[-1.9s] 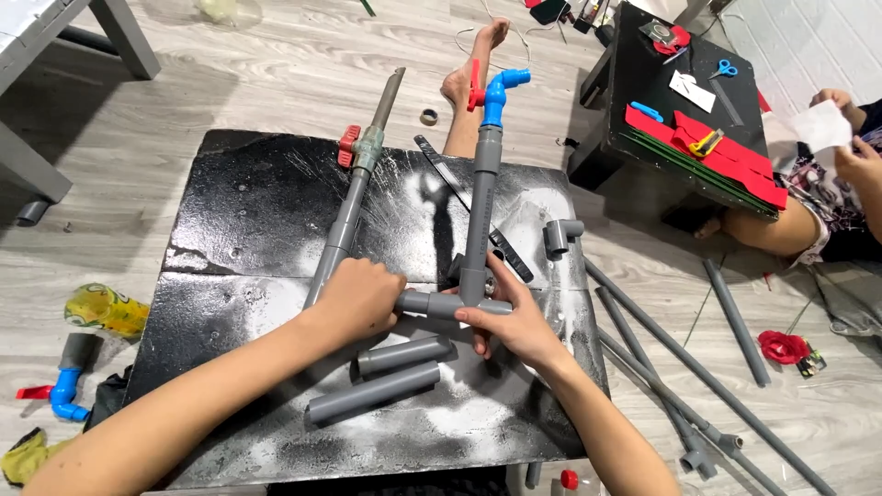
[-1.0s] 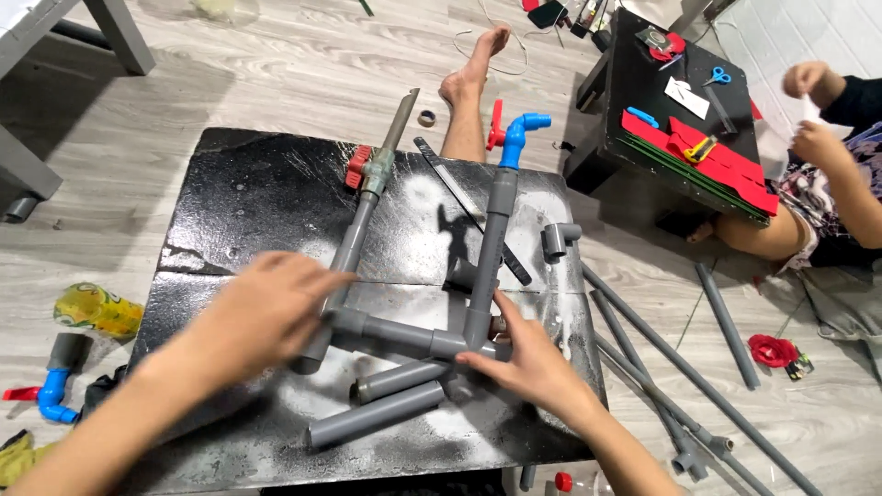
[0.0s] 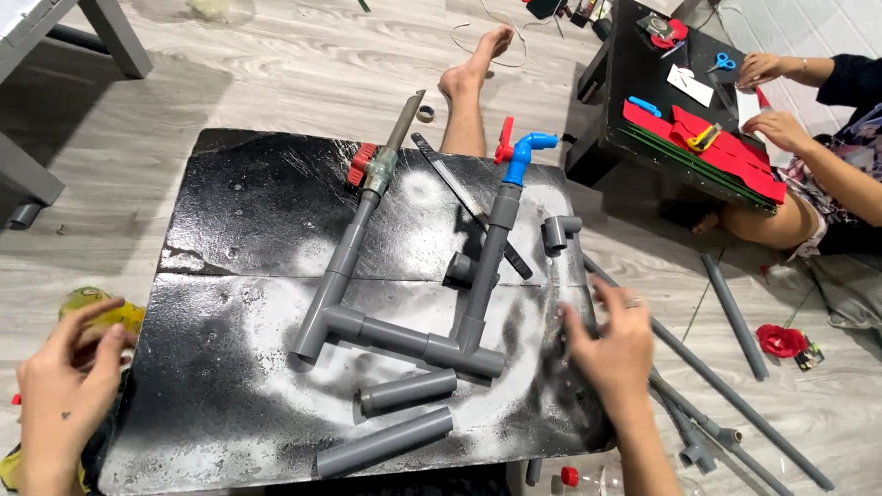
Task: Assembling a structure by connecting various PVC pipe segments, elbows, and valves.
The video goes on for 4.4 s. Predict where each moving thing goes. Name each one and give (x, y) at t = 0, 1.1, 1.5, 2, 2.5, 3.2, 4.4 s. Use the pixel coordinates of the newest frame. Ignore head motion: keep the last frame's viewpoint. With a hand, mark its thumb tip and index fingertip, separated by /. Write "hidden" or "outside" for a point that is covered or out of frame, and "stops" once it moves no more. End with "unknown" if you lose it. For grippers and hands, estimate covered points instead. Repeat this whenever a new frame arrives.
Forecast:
gray PVC pipe assembly with blue tap and red valve: (402, 340) (402, 340) (402, 340) (402, 340) (402, 340) (402, 340) (423, 360)
short gray PVC pipe: (383, 444) (383, 444) (383, 444) (441, 419) (417, 318) (470, 241) (436, 254)
short gray PVC pipe with collared end: (408, 393) (408, 393) (429, 412) (420, 411) (387, 317) (444, 228) (411, 247)
black low table with white paint patches: (369, 289) (387, 294) (383, 281) stops
left hand: (112, 334)/(111, 302) (148, 350)/(122, 320) (414, 456)/(416, 414) (401, 430)/(406, 421) (364, 377)/(384, 317) (437, 270)/(425, 235) (440, 369)/(428, 329)
right hand: (561, 304)/(591, 276) (588, 313)/(596, 302) (599, 299)/(607, 285) (591, 299)/(595, 283) (599, 300)/(600, 284) (630, 363)/(634, 361) (600, 382)/(620, 364)

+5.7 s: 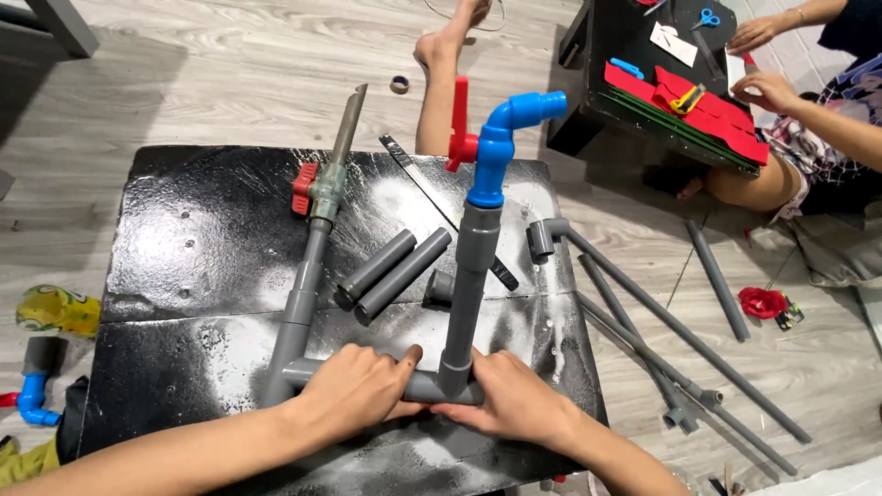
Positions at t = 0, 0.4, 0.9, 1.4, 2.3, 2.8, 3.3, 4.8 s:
gray PVC pipe assembly with blue tap and red valve: (413, 384) (416, 384) (417, 381) (418, 365) (399, 345) (401, 365) (404, 364) (362, 322)
short gray PVC pipe: (404, 276) (404, 276) (404, 276) (398, 278) (499, 260) (438, 213) (419, 208) (483, 332)
short gray PVC pipe with collared end: (376, 267) (376, 267) (376, 267) (376, 267) (376, 267) (376, 267) (401, 189) (533, 286)
left hand: (422, 404)/(404, 341) (420, 404)/(408, 342) (411, 403)/(408, 340) (414, 379)/(402, 351) (412, 362)/(386, 323) (411, 383)/(395, 341) (411, 382)/(394, 341) (372, 341)/(354, 290)
right hand: (441, 410)/(458, 372) (440, 409)/(459, 372) (442, 407)/(466, 376) (486, 261)/(478, 258) (529, 292)/(526, 254) (450, 227)/(448, 206) (449, 222)/(428, 183) (465, 337)/(473, 304)

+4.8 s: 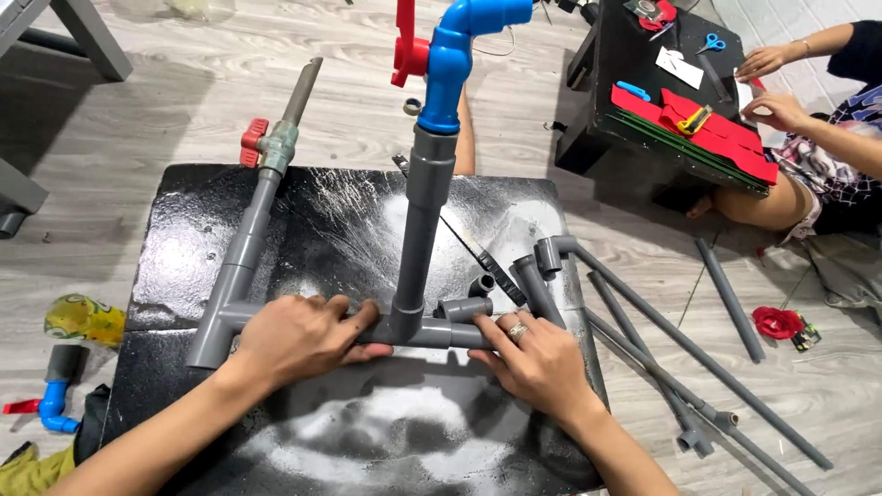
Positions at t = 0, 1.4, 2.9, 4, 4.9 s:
gray PVC pipe assembly with blue tap and red valve: (372, 328) (384, 322) (474, 155) hidden (465, 32)
short gray PVC pipe: (489, 338) (484, 336) hidden hidden (394, 233)
short gray PVC pipe with collared end: (537, 292) (537, 292) (537, 292) (575, 236) (708, 82)
left hand: (382, 346)/(365, 296) (409, 336)/(348, 304) unknown
right hand: (472, 343)/(480, 311) (475, 343)/(487, 313) (459, 226)/(469, 203) (558, 262)/(596, 200) (649, 115)/(760, 59)

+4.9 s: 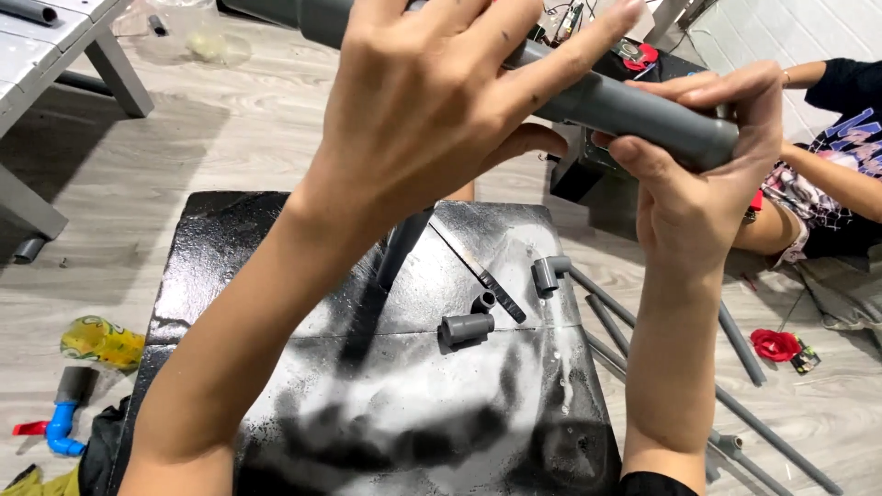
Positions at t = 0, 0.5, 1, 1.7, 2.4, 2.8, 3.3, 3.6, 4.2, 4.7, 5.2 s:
gray PVC pipe assembly with blue tap and red valve: (455, 83) (450, 90) (433, 78) (423, 165) (492, 179) (464, 230) (421, 248) (420, 239) (285, 163) (322, 116) (298, 168)
short gray PVC pipe: (395, 255) (392, 255) (392, 250) (392, 244) (529, 264) (576, 271) (556, 280) (553, 266) hidden hidden (288, 184)
short gray PVC pipe with collared end: (655, 121) (656, 133) (659, 163) (642, 112) (462, 217) (349, 298) (310, 314) (308, 309) (280, 268) (291, 153) (291, 141)
left hand: (562, 139)/outside (594, 135)/(562, 46) (636, 130)/(584, 89) (600, 76)/(564, 32) (456, 151)/(479, 125) (355, 188)/(371, 176) (330, 218)/(335, 197) (329, 208)/(333, 200) (226, 164)/(262, 186) (329, 65)/(314, 39) (288, 95)/(281, 80)

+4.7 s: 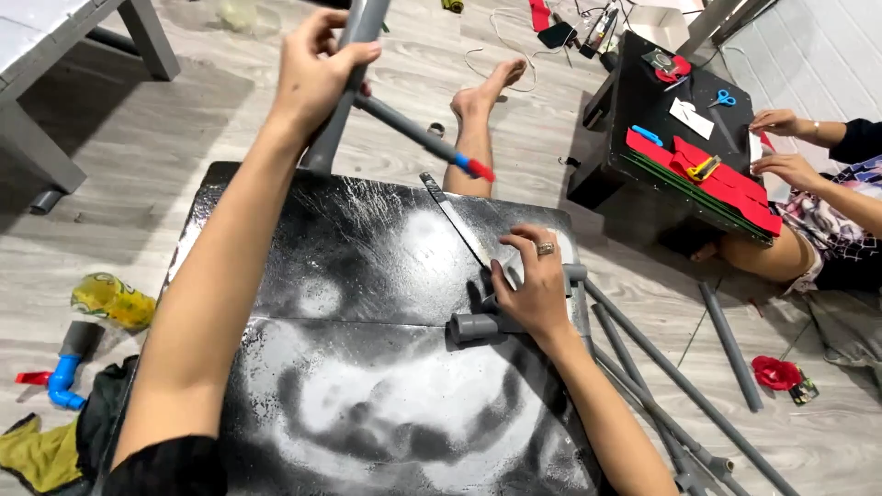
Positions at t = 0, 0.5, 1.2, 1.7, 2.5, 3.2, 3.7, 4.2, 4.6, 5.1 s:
gray PVC pipe assembly with blue tap and red valve: (361, 101) (328, 150) (334, 122) (336, 139) (336, 129) (338, 134) (330, 140) (327, 137) (325, 136) (313, 125)
short gray PVC pipe: hidden (315, 165) (361, 164) (339, 165) (342, 162) (338, 163) (323, 166) (319, 162) stops
short gray PVC pipe with collared end: (328, 135) (324, 122) (303, 111) (314, 119) (314, 121) (317, 132) (323, 131) (317, 126) (318, 126) (296, 108)
left hand: (375, 49)/(363, 21) (326, 75)/(320, 59) (294, 75)/(286, 46) (322, 99)/(318, 53) (325, 100)/(318, 52) (331, 110)/(329, 60) (332, 102)/(328, 58) (319, 97)/(319, 53) (321, 93)/(317, 51) (301, 84)/(281, 67)
right hand: (495, 263)/(501, 242) (491, 270)/(496, 246) (486, 274)/(493, 249) (483, 274)/(490, 250) (486, 277)/(488, 268) (465, 247)/(477, 247) (475, 175)/(473, 172) (485, 192)/(468, 173) (488, 192)/(468, 171) (509, 214)/(506, 163)

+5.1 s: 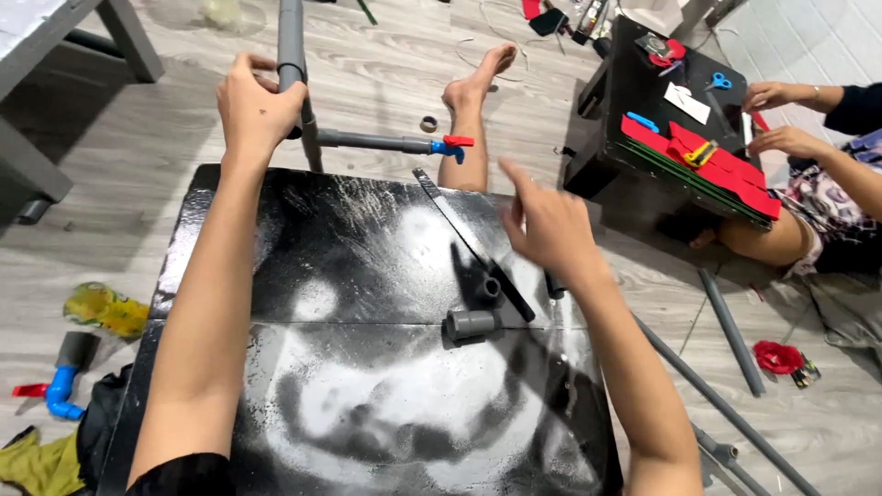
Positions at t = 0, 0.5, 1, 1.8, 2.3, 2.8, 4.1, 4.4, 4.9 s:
gray PVC pipe assembly with blue tap and red valve: (309, 127) (309, 123) (332, 125) (322, 113) (327, 133) (335, 54) (523, 114) (532, 139) (532, 149)
short gray PVC pipe: (314, 160) (318, 163) (329, 164) (328, 163) (354, 136) (382, 107) (588, 187) (576, 215) hidden
short gray PVC pipe with collared end: (291, 110) (276, 83) (302, 91) (289, 88) (305, 114) (282, 69) (412, 109) (430, 125) (427, 118)
left hand: (295, 86)/(274, 68) (277, 84)/(270, 66) (314, 91)/(298, 86) (304, 90)/(285, 93) (322, 117)/(298, 117) (300, 59)/(303, 84) (420, 81)/(432, 110) (441, 105)/(447, 135) (439, 117)/(451, 120)
right hand: (511, 210)/(507, 159) (485, 281)/(469, 276) (482, 287)/(467, 282) (483, 289)/(470, 285) (480, 284)/(471, 287) (480, 291)/(465, 286) (560, 216)/(614, 183) (555, 221)/(583, 199) (546, 213)/(561, 221)

